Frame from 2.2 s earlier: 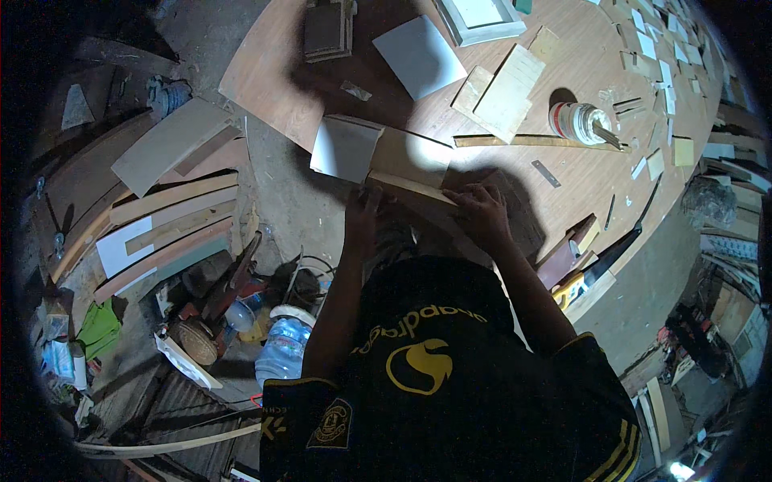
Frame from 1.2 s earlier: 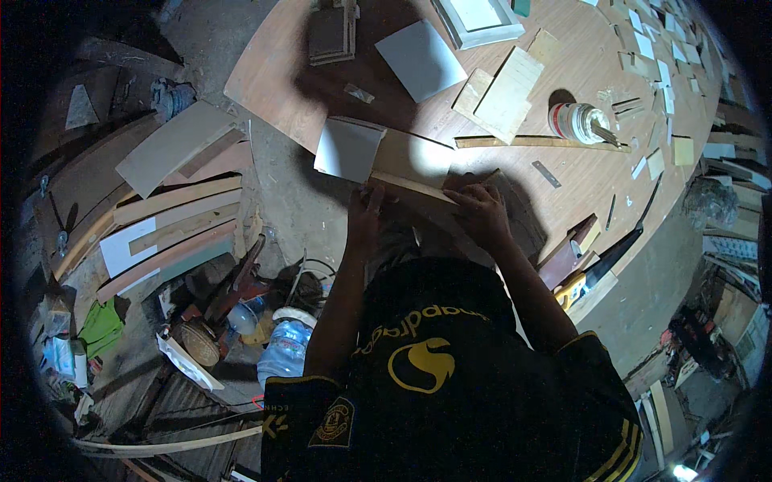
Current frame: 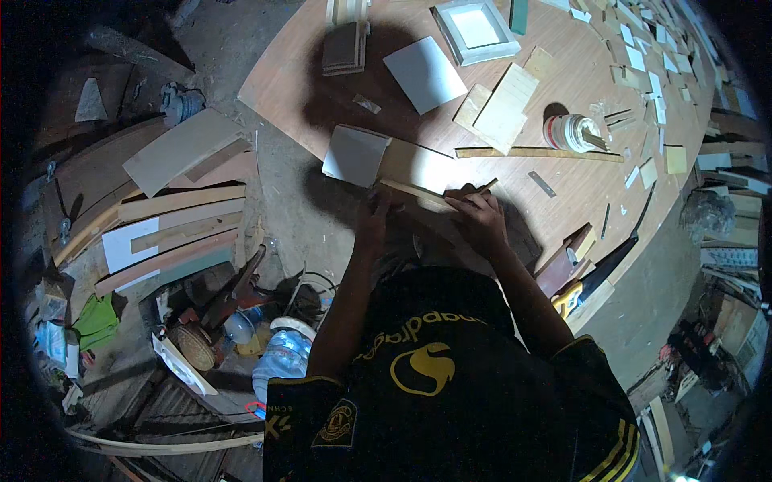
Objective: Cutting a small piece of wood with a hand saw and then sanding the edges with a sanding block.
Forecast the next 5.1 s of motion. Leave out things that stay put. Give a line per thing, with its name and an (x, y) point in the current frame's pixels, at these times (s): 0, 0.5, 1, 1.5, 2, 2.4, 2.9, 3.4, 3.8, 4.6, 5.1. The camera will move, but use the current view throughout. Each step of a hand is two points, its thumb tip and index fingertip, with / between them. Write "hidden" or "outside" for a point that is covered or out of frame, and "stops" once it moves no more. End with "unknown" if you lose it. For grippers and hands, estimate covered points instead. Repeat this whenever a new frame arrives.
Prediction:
pale narrow wood plank: (416, 193) (424, 197) (428, 196) (437, 196) (443, 197) (448, 197) (446, 192) (441, 192) (444, 196) stops
left hand: (388, 195)/(391, 193) (392, 195)/(394, 191) (400, 197)/(396, 188) (406, 196)/(403, 188) (410, 191)/(404, 186) (420, 190)/(405, 177) (412, 188)/(403, 179) stops
right hand: (458, 219)/(453, 201) (461, 218)/(455, 200) (464, 217)/(457, 199) (470, 217)/(464, 200) (469, 213)/(463, 196) (479, 216)/(488, 179) (504, 214)/(515, 185) (469, 217)/(467, 194) (476, 217)/(471, 201) stops

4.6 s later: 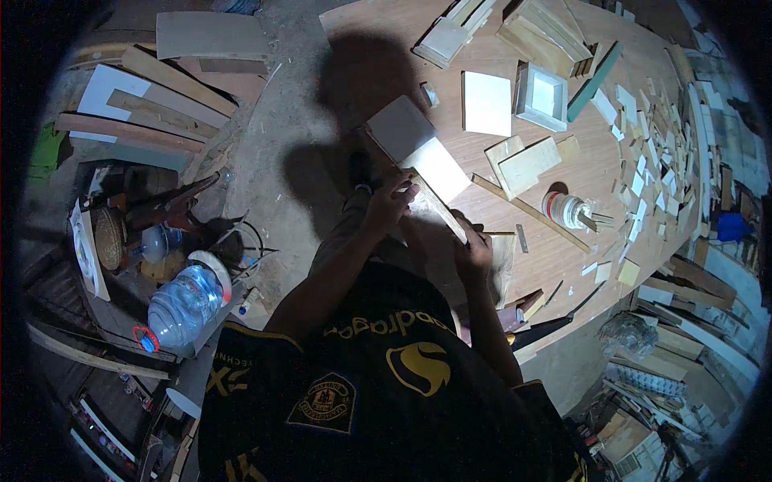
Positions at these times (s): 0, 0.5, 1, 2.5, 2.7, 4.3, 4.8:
pale narrow wood plank: (439, 208) (437, 211) (435, 216) (420, 211) (400, 206) (428, 241) (452, 239)
weathered grey-brown wood board: (502, 260) (502, 260) (502, 260) (488, 244) (489, 245) (483, 286) (527, 270)
left hand: (416, 188)/(411, 174) (415, 189)/(410, 178) (404, 197)/(403, 187) (381, 189)/(395, 182) (363, 182)/(376, 178) (402, 233)/(410, 225) (434, 231)/(441, 203)
right hand: (456, 236)/(460, 221) (454, 237)/(458, 221) (465, 247)/(466, 230) (463, 271)/(499, 265) (461, 266)/(499, 265) (461, 302)/(475, 306) (506, 288)/(519, 291)

